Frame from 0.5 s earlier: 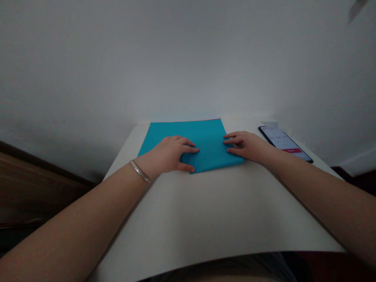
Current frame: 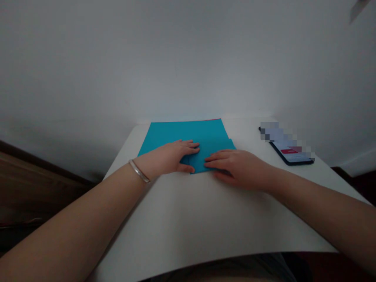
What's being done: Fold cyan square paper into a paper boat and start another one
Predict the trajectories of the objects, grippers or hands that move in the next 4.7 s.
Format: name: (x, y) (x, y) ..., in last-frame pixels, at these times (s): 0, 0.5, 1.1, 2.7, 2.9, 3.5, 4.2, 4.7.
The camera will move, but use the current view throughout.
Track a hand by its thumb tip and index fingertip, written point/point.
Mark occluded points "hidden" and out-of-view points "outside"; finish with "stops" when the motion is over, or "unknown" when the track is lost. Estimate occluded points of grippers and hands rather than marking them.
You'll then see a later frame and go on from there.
left hand: (193, 172)/(200, 150) (194, 171)/(201, 149) (195, 170)/(199, 149) (194, 168)/(196, 152) (198, 169)/(197, 150) (193, 174)/(196, 151) (188, 173)/(189, 148) (188, 174)/(186, 143)
right hand: (215, 172)/(203, 167) (209, 179)/(197, 170) (210, 179)/(196, 171) unknown

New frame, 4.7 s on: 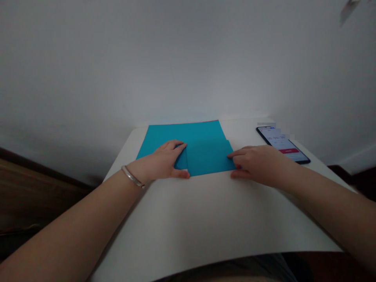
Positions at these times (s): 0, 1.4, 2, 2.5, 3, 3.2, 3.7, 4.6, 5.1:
cyan folded paper sheet: (209, 157) (215, 153) (211, 148) (212, 145) (210, 150) (209, 154) (214, 154) stops
left hand: (189, 175)/(186, 144) (198, 159)/(203, 157) (201, 158)/(192, 157) (204, 151)/(198, 149) (187, 147)/(187, 124) (196, 158)/(202, 152) (203, 175)/(207, 171) (203, 175)/(206, 175) (203, 177)/(205, 179)
right hand: (231, 171)/(233, 166) (240, 144)/(230, 140) (224, 168)/(218, 157) (227, 165)/(218, 153) (235, 171)/(222, 168) (234, 171)/(220, 166) (234, 170)/(226, 169) (227, 155)/(238, 159) (224, 155)/(234, 156)

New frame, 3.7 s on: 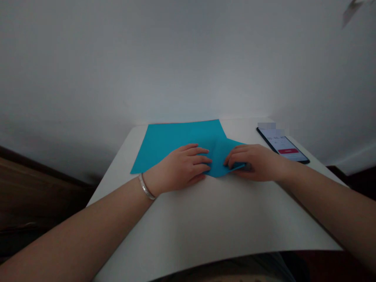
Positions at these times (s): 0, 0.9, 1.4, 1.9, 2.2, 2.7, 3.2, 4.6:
left hand: (206, 176)/(210, 172) (206, 176)/(208, 176) (205, 178)/(207, 180) unknown
right hand: (237, 171)/(229, 170) (229, 156)/(240, 160) (226, 156)/(236, 157) (225, 151)/(230, 152) (225, 150)/(228, 149) (225, 150)/(224, 146) (225, 150)/(220, 147) (220, 157)/(220, 147)

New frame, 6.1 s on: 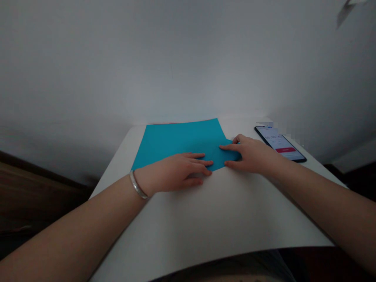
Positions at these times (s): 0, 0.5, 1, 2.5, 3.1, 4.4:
left hand: (202, 183)/(213, 175) (206, 178)/(209, 175) (205, 187)/(215, 167) (203, 184)/(211, 171) (198, 179)/(212, 171) (204, 173)/(206, 172)
right hand: (225, 162)/(220, 147) (225, 162)/(220, 147) (222, 161)/(217, 146) (231, 160)/(234, 167) (242, 156)/(242, 162) (245, 149)/(245, 153)

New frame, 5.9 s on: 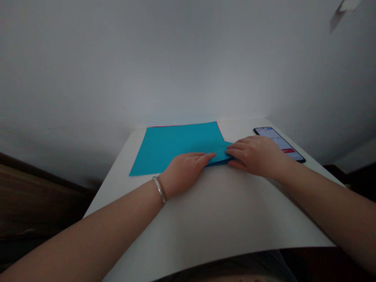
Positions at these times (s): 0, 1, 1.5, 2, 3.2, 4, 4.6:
cyan folded paper sheet: (216, 152) (209, 136) (224, 162) (220, 161) (222, 157) (220, 158) (219, 157)
left hand: (203, 164)/(214, 155) (193, 142)/(188, 119) (194, 145)/(182, 119) (192, 152)/(181, 124) (212, 175)/(218, 164) (211, 174)/(216, 161) (216, 187)/(223, 185)
right hand: (230, 160)/(229, 155) (233, 144)/(229, 130) (238, 142)/(233, 137) (238, 149)/(238, 128) (241, 146)/(233, 132) (241, 172)/(234, 174) (242, 165)/(236, 165)

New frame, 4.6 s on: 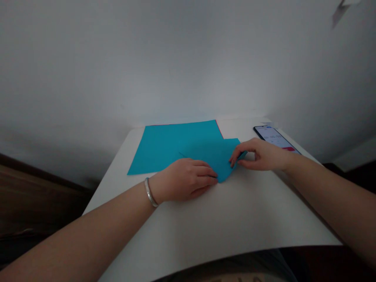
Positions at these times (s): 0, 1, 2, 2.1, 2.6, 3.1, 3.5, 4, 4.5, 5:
right hand: (238, 165)/(232, 165) (222, 152)/(220, 151) stops

